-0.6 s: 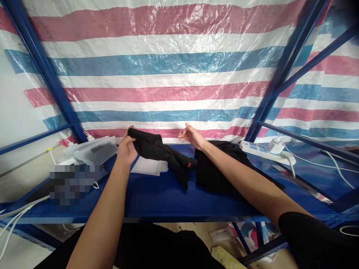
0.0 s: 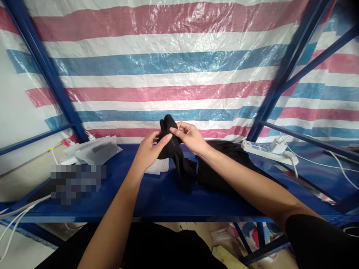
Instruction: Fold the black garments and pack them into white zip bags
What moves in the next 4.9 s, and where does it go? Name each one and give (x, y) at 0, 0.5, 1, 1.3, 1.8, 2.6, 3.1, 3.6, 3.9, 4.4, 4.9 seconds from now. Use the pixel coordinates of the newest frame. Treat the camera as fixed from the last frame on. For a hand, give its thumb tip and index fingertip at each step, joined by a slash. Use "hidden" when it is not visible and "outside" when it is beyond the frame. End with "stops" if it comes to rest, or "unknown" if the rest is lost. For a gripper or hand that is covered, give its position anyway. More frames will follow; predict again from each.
black garment with orange logo: (175, 149) (226, 145) (224, 163) stops
translucent white zip bag: (102, 152) (102, 152) (102, 152) (102, 152) (102, 152) (102, 152) (102, 152) (98, 153) (104, 154) (150, 138) (161, 141)
stack of white paper sheets: (158, 165) (158, 165) (158, 165) (155, 160) stops
left hand: (168, 134)/(167, 136) (187, 100)/(187, 104) (175, 136)/(174, 134) (150, 148)/(145, 145) (153, 152)/(149, 148) (155, 152)/(156, 149) (160, 153)/(152, 148) (127, 146)/(108, 137) (128, 147)/(121, 145) (156, 141)/(155, 140) (151, 136)/(146, 129)
right hand: (170, 131)/(171, 132) (249, 91)/(248, 99) (232, 134)/(234, 135) (186, 146)/(183, 142) (169, 153)/(165, 149) (163, 156)/(159, 158) (165, 157)/(162, 156) (165, 158)/(163, 157) (165, 158)/(162, 157) (161, 154)/(166, 134) (167, 148)/(167, 140)

